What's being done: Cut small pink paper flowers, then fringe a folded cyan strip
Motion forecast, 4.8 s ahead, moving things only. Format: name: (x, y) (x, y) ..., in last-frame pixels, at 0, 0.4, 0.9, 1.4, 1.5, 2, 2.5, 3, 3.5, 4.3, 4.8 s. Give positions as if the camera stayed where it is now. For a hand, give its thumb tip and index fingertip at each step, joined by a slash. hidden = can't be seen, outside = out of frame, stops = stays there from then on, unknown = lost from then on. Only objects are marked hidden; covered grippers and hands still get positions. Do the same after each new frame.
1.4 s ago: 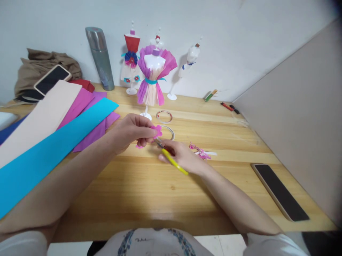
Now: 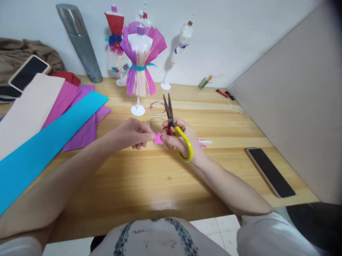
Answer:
pink paper flower: (158, 139) (159, 137) (153, 123) (152, 122) (151, 123) (151, 127) stops
scissors with yellow and red handles: (175, 132) (176, 131) (172, 137) (168, 143) (168, 143) (168, 144) (168, 142) (168, 142) (167, 141) (170, 140) (172, 140)
left hand: (156, 139)/(147, 145) (161, 139)/(155, 142) (153, 124)/(150, 129) (150, 124)/(147, 130) (149, 125)/(146, 130) (148, 128)/(145, 133) (149, 128)/(147, 131) (150, 127)/(148, 132) (150, 127)/(149, 132) (158, 124)/(155, 130) (154, 126)/(148, 132)
right hand: (159, 136)/(163, 127) (160, 135)/(164, 125) (167, 134)/(157, 135) (162, 145)/(154, 142) (161, 145)/(155, 143) (159, 147)/(154, 144) (157, 146)/(156, 143) (158, 145)/(155, 144) (158, 144)/(154, 141) (160, 140)/(155, 140) (164, 145)/(152, 142)

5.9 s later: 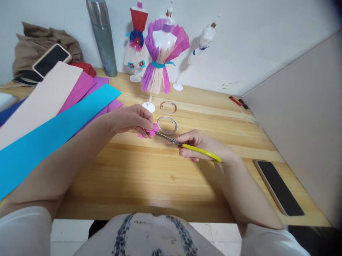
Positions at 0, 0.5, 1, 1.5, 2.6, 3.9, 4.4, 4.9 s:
pink paper flower: (153, 129) (152, 130) (152, 129) (152, 130) (151, 132) (149, 126) (148, 115) (168, 125)
scissors with yellow and red handles: (185, 146) (184, 146) (184, 145) (184, 146) (183, 148) (182, 146) (174, 149) (162, 157)
left hand: (154, 129)/(155, 131) (153, 130)/(154, 132) (153, 129)/(152, 131) (153, 131)/(152, 132) (154, 132)/(151, 134) (153, 128)/(149, 130) (152, 116)/(148, 117) (171, 125)/(164, 128)
right hand: (175, 153)/(164, 150) (175, 153)/(163, 150) (173, 152)/(164, 149) (172, 153)/(164, 149) (172, 156)/(172, 157) (173, 156)/(174, 155) (164, 156)/(164, 153) (167, 148)/(165, 148)

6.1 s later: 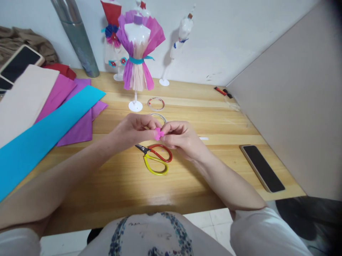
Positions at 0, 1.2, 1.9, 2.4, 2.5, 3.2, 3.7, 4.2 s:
pink paper flower: (159, 134) (156, 134) (154, 136) (157, 134) (156, 134) (148, 119) (139, 107) (141, 109)
scissors with yellow and red handles: (152, 156) (152, 156) (152, 156) (152, 156) (152, 156) (149, 157) (163, 123) (166, 128)
left hand: (163, 134)/(153, 139) (160, 142)/(155, 141) (162, 129)/(156, 134) (162, 139)/(154, 140) (160, 140)/(153, 140) (153, 120)/(148, 123) (145, 107)/(139, 113) (146, 111)/(141, 116)
right hand: (159, 139)/(162, 138) (159, 139)/(160, 140) (157, 140)/(160, 140) (158, 139)/(159, 140) (157, 140)/(159, 140) (155, 158)/(137, 146) (165, 126)/(158, 117) (184, 143)/(158, 124)

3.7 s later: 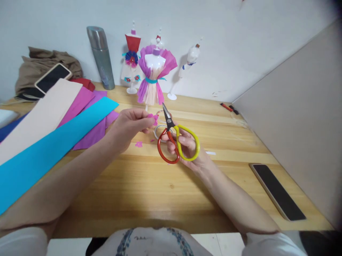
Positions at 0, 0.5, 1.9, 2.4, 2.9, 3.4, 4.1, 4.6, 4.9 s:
pink paper flower: (153, 119) (155, 121) (156, 129) (156, 128) (156, 128) (155, 127) (156, 127) (148, 115) (158, 127)
scissors with yellow and red handles: (174, 135) (177, 140) (169, 147) (169, 146) (171, 145) (171, 144) (171, 144) (160, 157) (154, 165)
left hand: (159, 120)/(153, 125) (159, 124)/(155, 127) (160, 130)/(156, 134) (160, 129)/(155, 134) (159, 128)/(155, 134) (161, 129)/(155, 133) (162, 129)/(156, 133) (152, 114)/(149, 116) (162, 128)/(159, 131)
right hand: (176, 138)/(169, 129) (195, 155)/(168, 136) (173, 160)/(156, 143) (168, 153)/(158, 144) (165, 148)/(161, 145) (166, 147)/(161, 146) (165, 150)/(161, 145) (156, 165)/(149, 152) (159, 150)/(155, 145)

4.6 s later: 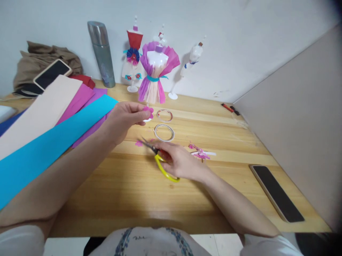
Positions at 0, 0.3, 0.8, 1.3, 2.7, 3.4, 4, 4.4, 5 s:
pink paper flower: (149, 113) (159, 126) (163, 138) (159, 133) (159, 134) (163, 128) (164, 133) (164, 135) (163, 131)
scissors with yellow and red handles: (160, 156) (153, 165) stops
left hand: (154, 113)/(150, 115) (163, 127)/(160, 130) (167, 140)/(164, 142) (163, 123)/(157, 132) (159, 139)/(157, 139) (170, 137)/(166, 139) (163, 137)/(158, 144) (161, 139)/(156, 146) (166, 136)/(163, 140)
right hand: (155, 164)/(149, 151) (159, 149)/(155, 144) (162, 139)/(167, 141) (160, 132)/(164, 135) (158, 133)/(157, 133) (164, 127)/(166, 130) (164, 133)/(163, 129) (164, 134)/(167, 138) (164, 130)/(168, 134)

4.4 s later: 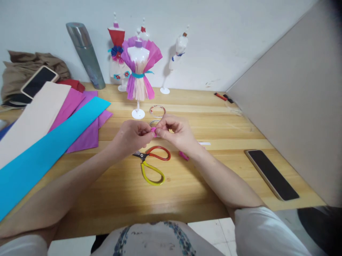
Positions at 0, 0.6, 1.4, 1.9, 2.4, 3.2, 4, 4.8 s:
pink paper flower: (154, 132) (153, 127) (150, 126) (152, 123) (151, 123) (147, 120) (139, 112) (143, 118)
scissors with yellow and red handles: (150, 161) (150, 161) (150, 161) (150, 161) (150, 161) (150, 161) (165, 120) hidden
left hand: (152, 135)/(147, 142) (156, 132)/(154, 136) (151, 131)/(148, 134) (157, 127)/(154, 133) (156, 126)/(154, 132) (150, 126)/(145, 130) (143, 116)/(138, 123) (145, 123)/(142, 128)
right hand: (153, 130)/(157, 134) (154, 126)/(158, 130) (154, 157)/(154, 155) (160, 127)/(157, 130) (161, 125)/(157, 128) (153, 164)/(139, 144) (176, 131)/(159, 119) unknown

